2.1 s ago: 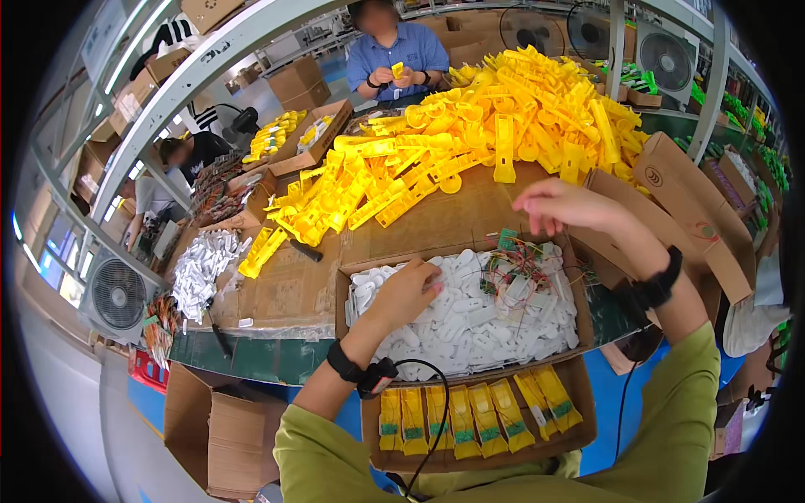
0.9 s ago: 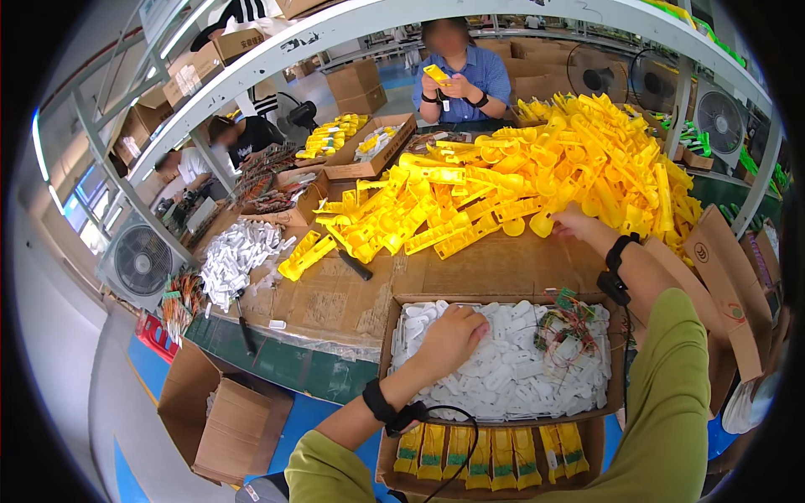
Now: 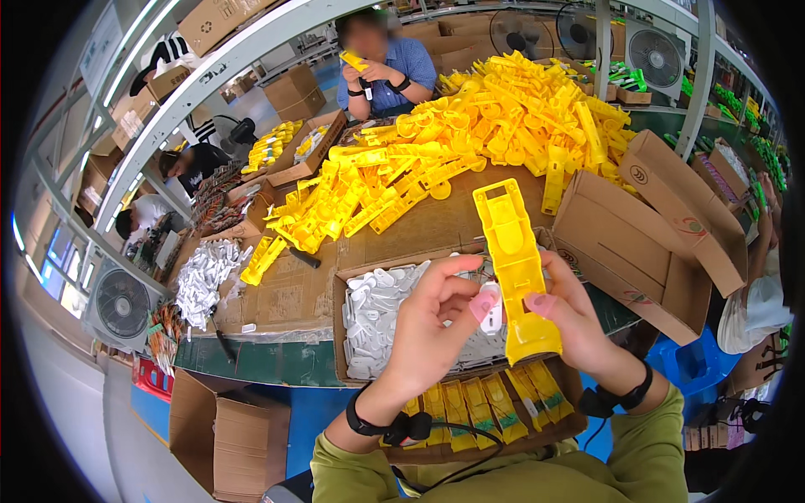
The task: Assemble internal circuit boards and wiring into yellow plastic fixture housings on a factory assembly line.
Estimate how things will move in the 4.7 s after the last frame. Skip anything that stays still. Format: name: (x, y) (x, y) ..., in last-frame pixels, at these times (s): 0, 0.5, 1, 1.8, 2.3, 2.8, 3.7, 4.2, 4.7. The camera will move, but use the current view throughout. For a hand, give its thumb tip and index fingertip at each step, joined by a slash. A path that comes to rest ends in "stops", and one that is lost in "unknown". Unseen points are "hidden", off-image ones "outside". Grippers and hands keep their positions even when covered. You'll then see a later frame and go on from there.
yellow plastic housing: (517, 270) (509, 282) (502, 274) (440, 306) (411, 303) (423, 305) (414, 284) (474, 410) (428, 275)
small white plastic piece: (491, 308) (488, 314) (480, 313) hidden hidden hidden (403, 326) (416, 336) (431, 349)
green circuit board with wires and battery: hidden hidden hidden hidden (494, 245) (491, 240) (538, 249) (538, 356) (522, 324)
left hand: (486, 299)/(478, 266) (485, 317)/(487, 298) (481, 312)/(481, 294) (425, 317)/(445, 309) (376, 312)/(426, 309) (385, 312)/(430, 309) (432, 341)/(450, 307) (514, 386)/(508, 359) (514, 350)/(496, 323)
right hand: (531, 294)/(518, 260) (512, 327)/(513, 286) (500, 321)/(503, 279) (498, 264)/(493, 256) (507, 235)/(509, 231) (500, 247)/(501, 239) (564, 254)/(570, 244) (556, 373)/(558, 353) (533, 329)/(532, 316)

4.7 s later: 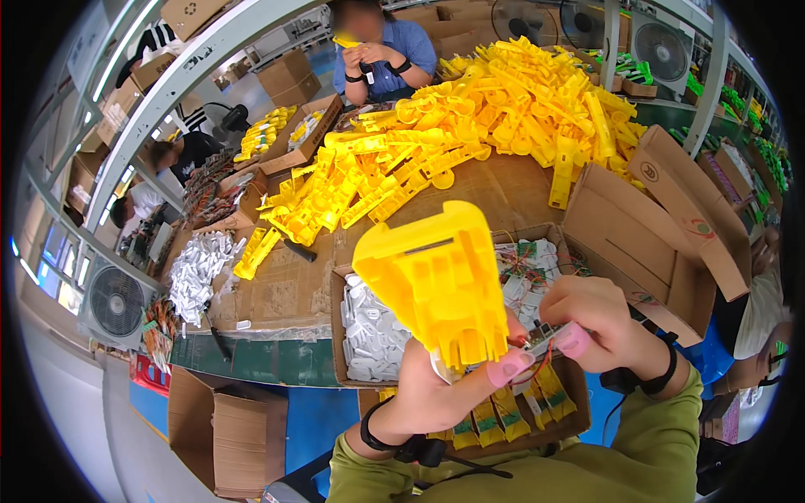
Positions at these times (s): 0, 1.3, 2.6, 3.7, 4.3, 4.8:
yellow plastic housing: (440, 292) (489, 263) (465, 292) (478, 264) (485, 292) (489, 300)
small white plastic piece: (440, 366) (474, 336) (464, 358) hidden (465, 336) hidden
green circuit board with wires and battery: (541, 342) (513, 340) (561, 341) (485, 335) (484, 348) (489, 364)
left hand: (529, 367)/(510, 337) (427, 288)/(521, 281) (531, 379)/(532, 328) (436, 290)/(498, 287) (435, 293)/(508, 293) (437, 306)/(520, 280)
right hand: (548, 343)/(547, 327) (539, 337)/(529, 345) (566, 352)/(576, 348) (498, 342)/(514, 347) (501, 353)/(519, 352) (504, 374)/(483, 331)

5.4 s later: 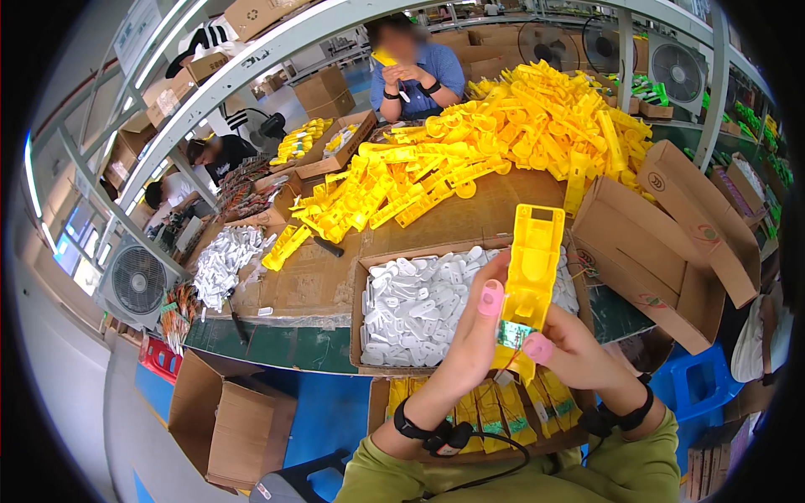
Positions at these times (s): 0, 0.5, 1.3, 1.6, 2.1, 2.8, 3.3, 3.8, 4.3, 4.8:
yellow plastic housing: (530, 287) (575, 287) (547, 298) (541, 310) (560, 295) (565, 305) (552, 317) (551, 321) (562, 318) (557, 310)
small white plastic piece: hidden (531, 328) hidden hidden (526, 338) (527, 335) (513, 348) (512, 347) (513, 363) (520, 351)
green circuit board with wires and battery: (514, 336) (545, 343) (539, 356) (532, 367) (543, 355) (541, 350) (527, 364) (525, 361) (526, 388) (538, 384)
left hand: (489, 284)/(510, 258) (526, 363)/(524, 333) (522, 372)/(528, 340) (520, 382)/(522, 353) (529, 376)/(517, 338) (518, 371)/(514, 357) (508, 383)/(503, 370) (501, 380)/(497, 369) (504, 403)/(507, 359) (510, 405)/(528, 361)
right hand: (526, 344)/(508, 308) (561, 360)/(544, 307) (556, 362)/(531, 313) (551, 366)/(525, 325) (561, 360)/(531, 314) (562, 359)/(541, 307) (547, 370)/(529, 314) (543, 374)/(520, 324) (537, 401)/(531, 317) (546, 392)/(537, 310)

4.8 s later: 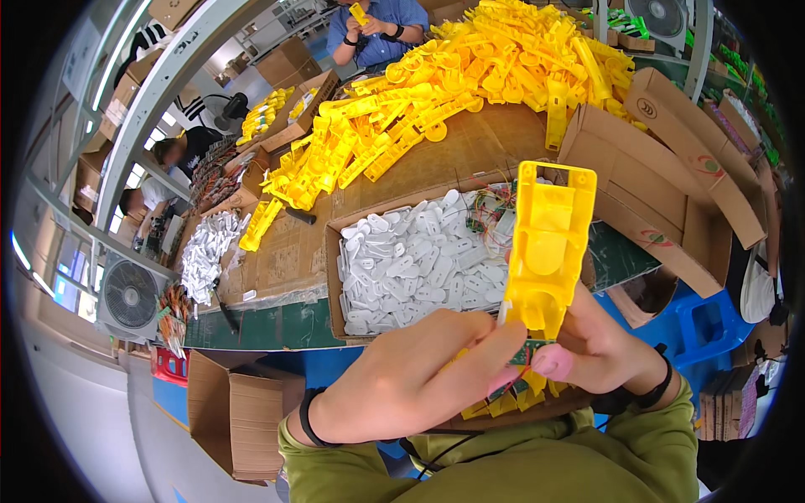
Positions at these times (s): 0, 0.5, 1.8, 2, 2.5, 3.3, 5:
yellow plastic housing: (546, 258) (530, 263) (562, 260) (556, 262) (545, 256) (528, 270) (511, 278)
small white plastic piece: (504, 312) hidden (498, 323) (493, 324) (489, 318) (484, 331) (471, 346)
green circuit board with wires and battery: (531, 352) (519, 347) (515, 347) (510, 351) (507, 340) (514, 364) hidden
left hand: (501, 377)/(513, 326) (491, 363)/(507, 325) (496, 371)/(491, 317) (492, 371)/(491, 317) (490, 369)/(486, 306) (482, 375)/(491, 339) (506, 369)/(507, 311)
right hand: (541, 361)/(521, 258) (529, 359)/(504, 262) (527, 370)/(518, 262) (526, 372)/(507, 269) (524, 353)/(498, 271) (522, 377)/(500, 268) (521, 374)/(494, 282)

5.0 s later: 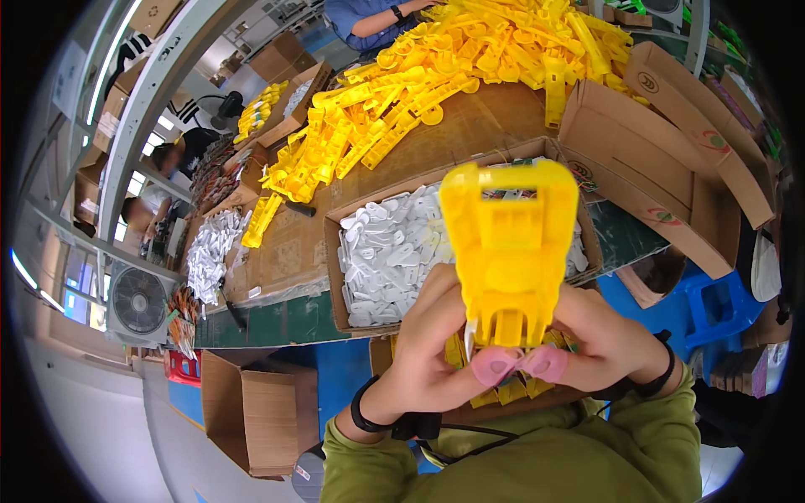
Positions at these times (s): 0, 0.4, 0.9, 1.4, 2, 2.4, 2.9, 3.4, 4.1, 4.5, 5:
yellow plastic housing: (509, 264) (556, 226) (577, 230) (597, 247) (588, 270) (565, 298) (513, 316) (498, 274) (475, 318) (426, 241) (399, 243)
small white plastic piece: (469, 338) (499, 298) (503, 298) (509, 322) (505, 328) (498, 335) (494, 325) (490, 316) hidden hidden hidden
green circuit board with wires and battery: hidden (524, 320) (522, 324) (527, 346) hidden hidden hidden hidden hidden (459, 304) (446, 297)
left hand: (507, 361)/(507, 300) (498, 339)/(482, 308) (495, 335)/(480, 304) (500, 354)/(489, 325) (497, 348)/(486, 320) (497, 349)/(490, 310) (505, 347)/(491, 321) (496, 330)/(484, 302) (505, 359)/(498, 307) (435, 286)/(437, 232) (358, 281)/(428, 236)
right hand: (523, 366)/(491, 269) (548, 339)/(524, 249) (540, 351)/(531, 248) (535, 373)/(525, 287) (522, 351)/(509, 291) (494, 374)/(499, 298) (496, 361)/(503, 301) (508, 342)/(506, 283) (549, 360)/(495, 272) (511, 373)/(487, 333) (474, 336)/(466, 311)

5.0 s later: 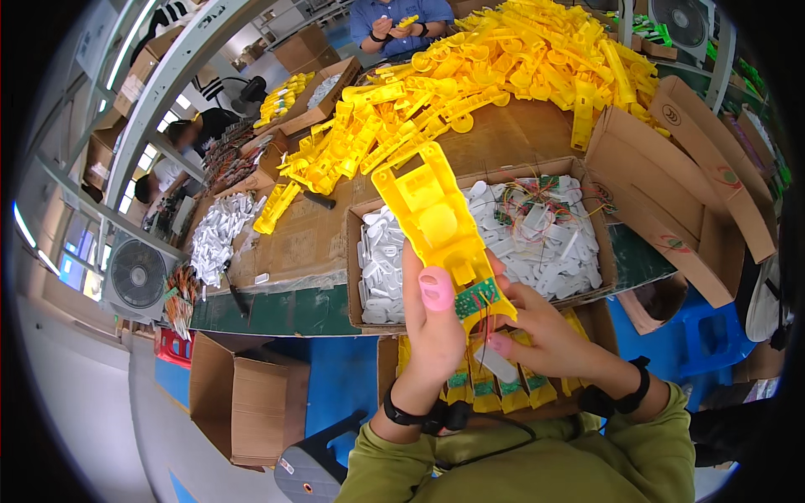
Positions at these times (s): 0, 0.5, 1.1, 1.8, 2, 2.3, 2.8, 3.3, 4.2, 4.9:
yellow plastic housing: (445, 239) (468, 254) (524, 315) (528, 391) (517, 399) (511, 402) (415, 379) (458, 376) (564, 354) (575, 355)
small white plastic piece: hidden hidden (497, 349) (486, 407) (475, 415) (473, 418) hidden hidden hidden hidden
green circuit board with wires and battery: (477, 298) (482, 300) hidden hidden hidden hidden (407, 398) (446, 397) hidden hidden
empty shallow cardboard tray: (663, 204) (663, 204) (663, 204) (663, 204) (663, 204) (663, 204) (663, 204) (663, 204) (668, 201) (691, 101)
left hand: (410, 271)/(467, 237) (467, 283)/(463, 256) (525, 353)/(510, 319) (512, 417)/(507, 385) (500, 431)/(501, 401) (498, 425)/(488, 408) (412, 369)/(405, 380) (454, 365)/(449, 359) (580, 365)/(581, 341) (585, 353)/(586, 341)
right hand: (494, 340)/(487, 316) (612, 362)/(567, 346) (562, 334)/(542, 372) (557, 373)/(541, 354) (546, 394)/(518, 388) (537, 387)/(512, 387) (610, 330)/(613, 322) (579, 367)/(578, 353) (698, 263)/(704, 263) unknown

